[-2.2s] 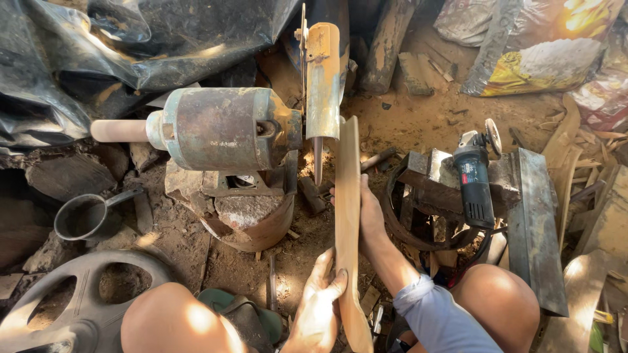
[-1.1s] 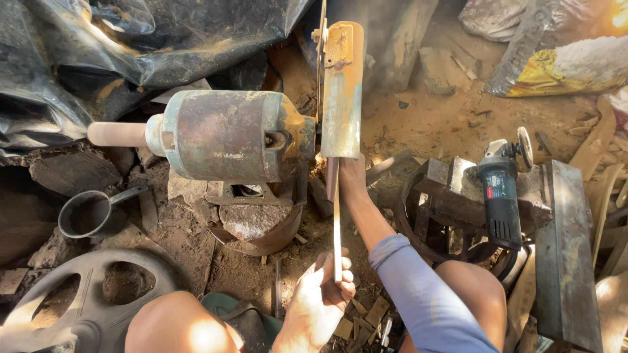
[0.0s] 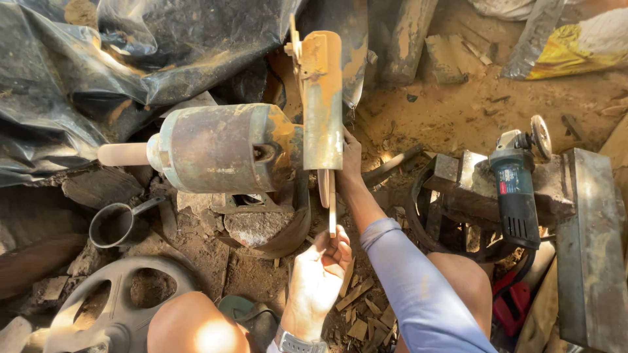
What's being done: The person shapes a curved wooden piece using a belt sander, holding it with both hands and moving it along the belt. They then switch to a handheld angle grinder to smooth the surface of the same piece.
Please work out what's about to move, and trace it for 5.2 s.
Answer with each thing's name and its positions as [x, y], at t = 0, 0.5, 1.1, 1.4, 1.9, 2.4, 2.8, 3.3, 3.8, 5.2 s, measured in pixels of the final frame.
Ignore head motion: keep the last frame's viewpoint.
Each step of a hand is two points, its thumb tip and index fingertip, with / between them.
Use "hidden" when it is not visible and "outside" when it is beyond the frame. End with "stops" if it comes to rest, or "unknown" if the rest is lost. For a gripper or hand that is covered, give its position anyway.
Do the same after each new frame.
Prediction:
curved flat wooden piece: [333, 178] [322, 176] [325, 181] [324, 179] [326, 175] [326, 195] [405, 181] [416, 191] [352, 170] [339, 178]
left hand: [320, 234]/[333, 228] [302, 221]/[326, 208] [301, 215]/[327, 196] [301, 217]/[326, 199] [312, 234]/[324, 228] [316, 271]/[326, 272] [376, 308]/[365, 287] [384, 318]/[391, 302] [345, 267]/[356, 263] [301, 214]/[340, 198]
right hand: [333, 133]/[328, 124] [332, 117]/[328, 121] [333, 133]/[330, 131] [332, 128]/[328, 128] [331, 133]/[324, 133] [332, 160]/[324, 154] [443, 160]/[399, 152] [456, 169]/[405, 157] [366, 146]/[357, 136] [346, 121]/[336, 123]

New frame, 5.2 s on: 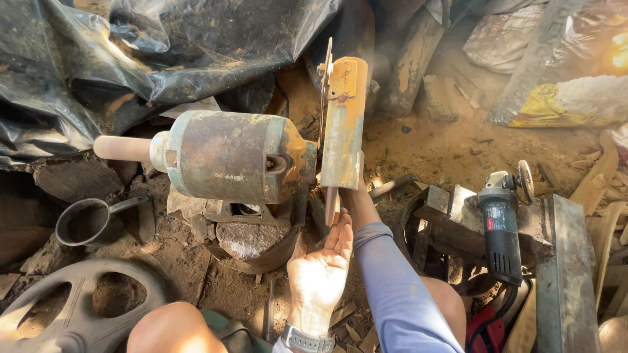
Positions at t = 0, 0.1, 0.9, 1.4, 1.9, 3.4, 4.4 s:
curved flat wooden piece: [338, 198] [336, 197] [335, 196] [335, 220] [413, 214] [433, 292] [351, 263]
left hand: [302, 231]/[341, 218] [301, 229]/[340, 215] [313, 248]/[331, 248] [326, 284]/[335, 287] [370, 336]/[366, 316] outside/[437, 333] [370, 321]/[333, 296]
right hand: [346, 144]/[336, 144] [345, 144]/[336, 146] [338, 159]/[335, 150] [345, 184]/[333, 184] [444, 201]/[408, 196] [435, 204]/[408, 191] [365, 196]/[362, 179]

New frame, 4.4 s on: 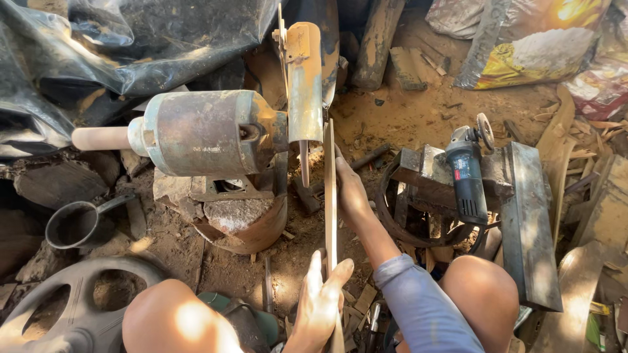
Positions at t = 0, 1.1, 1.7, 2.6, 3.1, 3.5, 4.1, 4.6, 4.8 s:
curved flat wooden piece: [331, 221] [370, 221] [376, 223] [380, 218] [346, 217] [329, 237] [318, 214] [319, 223] [320, 222]
left hand: [349, 265]/[317, 253] [338, 310]/[315, 262] [348, 259]/[333, 234] [311, 255]/[298, 227] [318, 270]/[326, 233] [344, 265]/[317, 238] [326, 242]/[314, 224] [327, 231]/[326, 221] [327, 230]/[328, 223]
right hand: [339, 159]/[336, 146] [374, 219]/[361, 182] [369, 237]/[371, 211] [376, 226]/[380, 190] [346, 222]/[334, 204] [338, 187]/[335, 162] [325, 172]/[321, 157] stops

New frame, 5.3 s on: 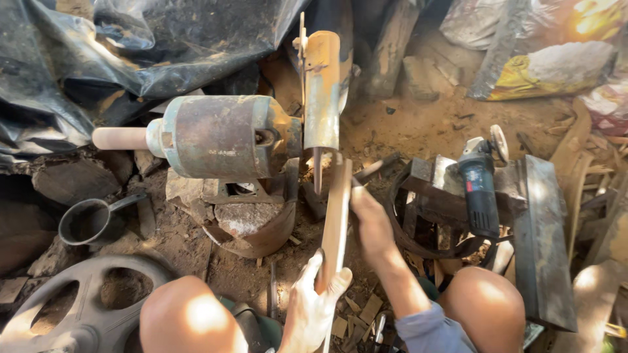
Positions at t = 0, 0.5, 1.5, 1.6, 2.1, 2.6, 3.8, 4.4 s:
curved flat wooden piece: [335, 240] [373, 235] [366, 245] [365, 257] [363, 247] [359, 178] [315, 178] [314, 174]
left hand: [345, 269]/[313, 248] [357, 278]/[344, 252] [330, 266]/[326, 243] [344, 283]/[340, 251] [356, 277]/[356, 257] [367, 280]/[354, 253] [314, 216]/[318, 234] [318, 216]/[320, 229]
right hand: [357, 190]/[345, 175] [391, 222]/[399, 188] [378, 244]/[376, 236] [382, 259]/[371, 249] [382, 211]/[355, 230] [367, 163]/[354, 164] [315, 164]/[311, 170] [319, 157]/[310, 166]

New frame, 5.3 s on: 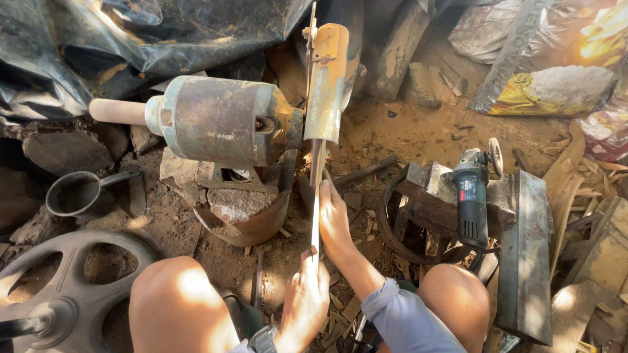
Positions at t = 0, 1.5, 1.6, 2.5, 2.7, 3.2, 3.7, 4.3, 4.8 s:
curved flat wooden piece: [318, 191] [353, 176] [346, 180] [318, 181] [318, 188] [316, 215] [313, 230] [310, 240] [305, 246]
left hand: [321, 268]/[314, 256] [352, 255]/[325, 222] [357, 243]/[334, 211] [329, 209]/[326, 198] [328, 221]/[326, 207] [326, 252]/[325, 242] [320, 284]/[319, 270] [311, 316]/[312, 295] [305, 330]/[302, 306]
right hand: [326, 184]/[321, 173] [362, 172]/[353, 164] [355, 176]/[347, 165] [324, 154]/[322, 141] [325, 158]/[319, 148] [321, 180]/[323, 164] [318, 205]/[321, 186] [312, 227]/[318, 202] [308, 240]/[312, 213]

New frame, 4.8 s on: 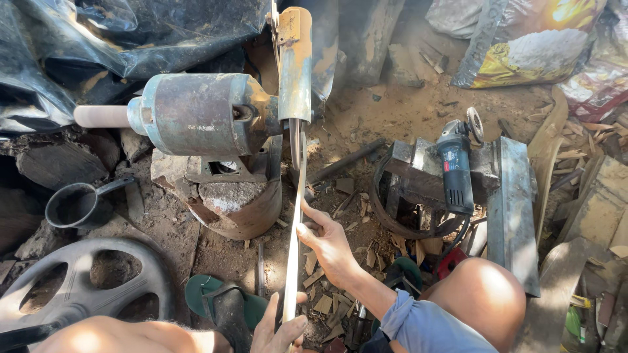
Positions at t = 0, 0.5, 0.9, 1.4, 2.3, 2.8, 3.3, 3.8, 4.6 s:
curved flat wooden piece: [295, 235] [320, 232] [325, 192] [307, 169] [303, 203] [303, 220] [300, 230] [296, 239] [395, 213]
left hand: [301, 315]/[299, 294] [322, 334]/[294, 283] [335, 268]/[301, 233] [316, 201]/[318, 192] [311, 246]/[312, 225] [311, 281]/[313, 264] [307, 307]/[311, 284] [297, 327]/[302, 304] [336, 252]/[340, 245]
right hand: [297, 228]/[300, 202] [337, 211]/[331, 196] [342, 176]/[331, 162] [313, 143]/[311, 129] [306, 178]/[307, 161] [304, 203]/[308, 180] [302, 221]/[305, 193] [297, 239]/[300, 209] [336, 215]/[347, 187]

